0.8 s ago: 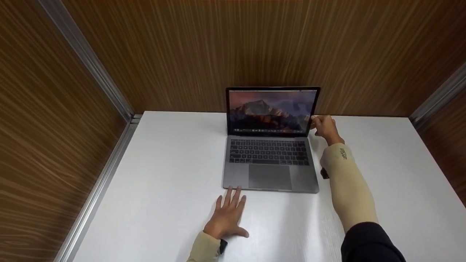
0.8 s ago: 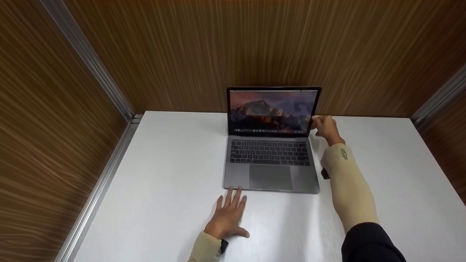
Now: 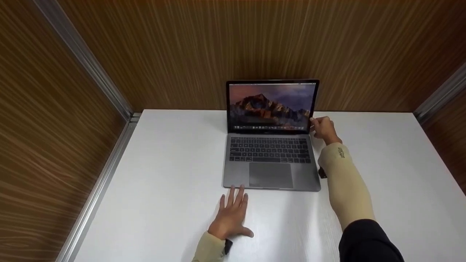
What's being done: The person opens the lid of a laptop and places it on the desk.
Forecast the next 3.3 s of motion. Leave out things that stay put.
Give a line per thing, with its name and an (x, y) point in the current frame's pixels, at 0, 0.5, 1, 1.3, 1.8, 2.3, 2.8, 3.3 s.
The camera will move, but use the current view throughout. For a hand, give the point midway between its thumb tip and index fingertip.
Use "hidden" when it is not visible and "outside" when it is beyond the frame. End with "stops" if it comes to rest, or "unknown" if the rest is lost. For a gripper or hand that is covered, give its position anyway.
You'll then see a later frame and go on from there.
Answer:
right hand: (314, 121) (313, 128) (313, 134) (315, 140) (317, 150) (318, 158) (321, 165) (321, 165)

